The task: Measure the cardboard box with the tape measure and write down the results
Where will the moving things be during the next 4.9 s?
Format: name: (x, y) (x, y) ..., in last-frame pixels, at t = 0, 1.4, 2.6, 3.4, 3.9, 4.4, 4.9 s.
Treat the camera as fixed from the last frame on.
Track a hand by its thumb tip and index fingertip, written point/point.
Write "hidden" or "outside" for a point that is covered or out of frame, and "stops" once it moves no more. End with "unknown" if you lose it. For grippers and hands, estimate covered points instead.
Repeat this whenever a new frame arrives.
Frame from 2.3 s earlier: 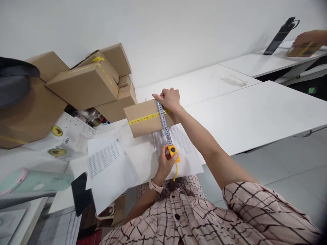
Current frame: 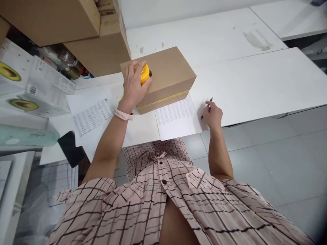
red and black pen: (207, 108) (184, 118) (186, 116) (186, 116) (186, 116) (186, 116) (199, 113)
left hand: (153, 80)/(147, 64) (174, 137)/(174, 128) (174, 137)/(174, 128) (174, 137)/(174, 128) (174, 137)/(174, 128) (174, 137)/(174, 128) (167, 142)/(166, 132)
right hand: (206, 106)/(204, 104) (171, 116)/(178, 121) (174, 116)/(180, 120) (174, 116)/(180, 120) (175, 116)/(180, 120) (175, 115)/(181, 120) (204, 108)/(198, 106)

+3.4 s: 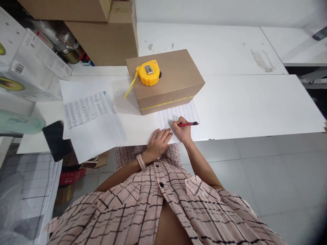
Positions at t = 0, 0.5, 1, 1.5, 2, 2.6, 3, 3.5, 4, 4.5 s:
yellow tape measure: (149, 73) (149, 73) (149, 73) (149, 73) (149, 72) (145, 98) (110, 79) (114, 73) (122, 96) (168, 111)
red and black pen: (186, 124) (187, 124) (186, 124) (200, 124) (207, 127) stops
left hand: (170, 143)/(171, 133) (170, 143)/(171, 133) (171, 143)/(172, 133) (163, 147)/(163, 137) (157, 83)/(146, 57) (145, 95)/(135, 74) (104, 66)/(102, 68) (109, 61)/(109, 67) (126, 94)/(121, 80) (172, 103)/(175, 106)
right hand: (174, 122)/(179, 127) (174, 121)/(179, 126) (175, 121)/(180, 126) (204, 118)/(199, 114) (214, 115)/(211, 109) (207, 78)/(205, 84) (188, 66)/(190, 70) (189, 69)/(189, 70) (198, 60)/(196, 66) (163, 49)/(163, 56)

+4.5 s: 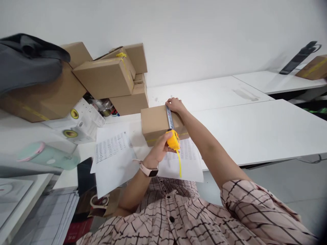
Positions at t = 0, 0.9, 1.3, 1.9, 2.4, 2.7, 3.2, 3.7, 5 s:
small cardboard box with yellow tape: (161, 125) (168, 122) (167, 118) (163, 119) (162, 119) (163, 125) (169, 123) (188, 118) (188, 118)
yellow tape measure: (173, 140) (142, 139) (149, 127) (178, 157) (178, 158) (145, 149) (152, 160) (166, 172) (184, 115)
left hand: (173, 134)/(177, 136) (145, 138)/(141, 133) (155, 129)/(149, 120) (182, 160)/(178, 151) (183, 165)/(177, 152) (151, 155)/(141, 140) (159, 166)/(151, 150) (169, 183)/(165, 155) (188, 129)/(188, 112)
right hand: (165, 102)/(166, 105) (190, 112)/(188, 110) (178, 98)/(176, 103) (171, 95)/(175, 103) (172, 94)/(175, 102) (176, 100)/(177, 108) (194, 130)/(187, 123) (186, 162)/(185, 169) (185, 165)/(183, 159)

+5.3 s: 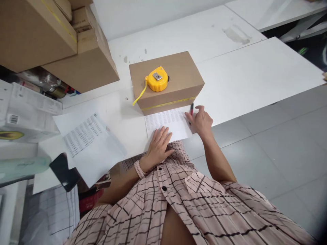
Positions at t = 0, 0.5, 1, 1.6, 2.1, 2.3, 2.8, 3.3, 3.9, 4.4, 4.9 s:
red and black pen: (192, 112) (210, 115) (182, 122) (180, 121) (180, 121) (180, 121) (181, 120) (181, 120) (183, 120) (181, 120) (199, 116)
left hand: (174, 148)/(172, 133) (179, 148)/(180, 132) (179, 146)/(180, 133) (179, 146)/(179, 133) (179, 146)/(179, 133) (179, 146)/(179, 133) (179, 146)/(179, 133) (179, 146)/(179, 132) (179, 146)/(180, 132) (179, 146)/(180, 132) (177, 150)/(176, 137)
right hand: (188, 113)/(195, 109) (204, 122)/(204, 115) (168, 120)/(172, 124) (169, 122)/(175, 125) (169, 122)/(175, 125) (169, 122)/(176, 125) (170, 121)/(176, 124) (171, 121)/(176, 124) (172, 121)/(177, 124) (171, 121)/(177, 124) (198, 115)/(196, 108)

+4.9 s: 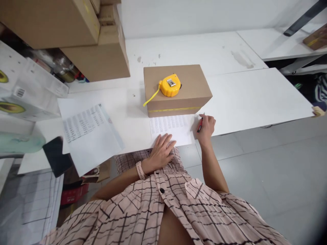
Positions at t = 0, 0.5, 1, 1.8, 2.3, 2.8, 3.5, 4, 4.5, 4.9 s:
small cardboard box with yellow tape: (176, 91) (176, 91) (176, 91) (176, 91) (176, 91) (176, 91) (176, 91) (176, 91) (170, 81) (170, 79)
yellow tape measure: (171, 86) (171, 86) (176, 110) (129, 80) (132, 78) (180, 119) (171, 124) (136, 100) (174, 122) (176, 133)
left hand: (174, 153)/(175, 141) (176, 95)/(167, 70) (180, 117)/(173, 90) (127, 71)/(129, 74) (131, 73)/(131, 72) (189, 120)/(186, 116) (178, 126)/(173, 115) (144, 104)/(138, 92) (179, 127)/(171, 111) (184, 140)/(179, 128)
right hand: (199, 123)/(198, 116) (209, 121)/(209, 112) (206, 100)/(192, 98) (200, 73)/(202, 79) (206, 70)/(207, 80) (178, 55)/(176, 66) (201, 38)/(190, 52) (205, 68)/(205, 69) (195, 47)/(187, 63) (194, 40)/(186, 60)

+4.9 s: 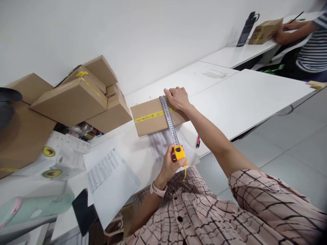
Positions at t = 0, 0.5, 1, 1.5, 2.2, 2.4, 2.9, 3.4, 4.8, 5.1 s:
small cardboard box with yellow tape: (158, 115) (157, 117) (163, 126) (159, 125) stops
yellow tape measure: (179, 154) (180, 156) (134, 157) (140, 156) (170, 188) (171, 183) (145, 124) stops
red and black pen: (198, 141) (198, 141) (198, 141) (198, 141) (198, 141) (198, 141) (199, 137) (211, 145) (184, 147) (185, 147)
left hand: (187, 159)/(180, 149) (187, 161)/(180, 149) (137, 160)/(133, 149) (143, 158)/(137, 150) (176, 200)/(170, 170) (175, 194)/(164, 164) (151, 132)/(141, 117) (183, 169)/(181, 158) (185, 170)/(186, 159) (185, 170)/(186, 159)
right hand: (164, 89)/(166, 98) (160, 94)/(165, 97) (175, 103)/(177, 97) (178, 119)/(178, 114) (209, 138)/(200, 138) (196, 154)/(188, 149) (195, 134)/(200, 128) (202, 146)/(199, 141) (175, 149)/(182, 151) (176, 149)/(182, 151)

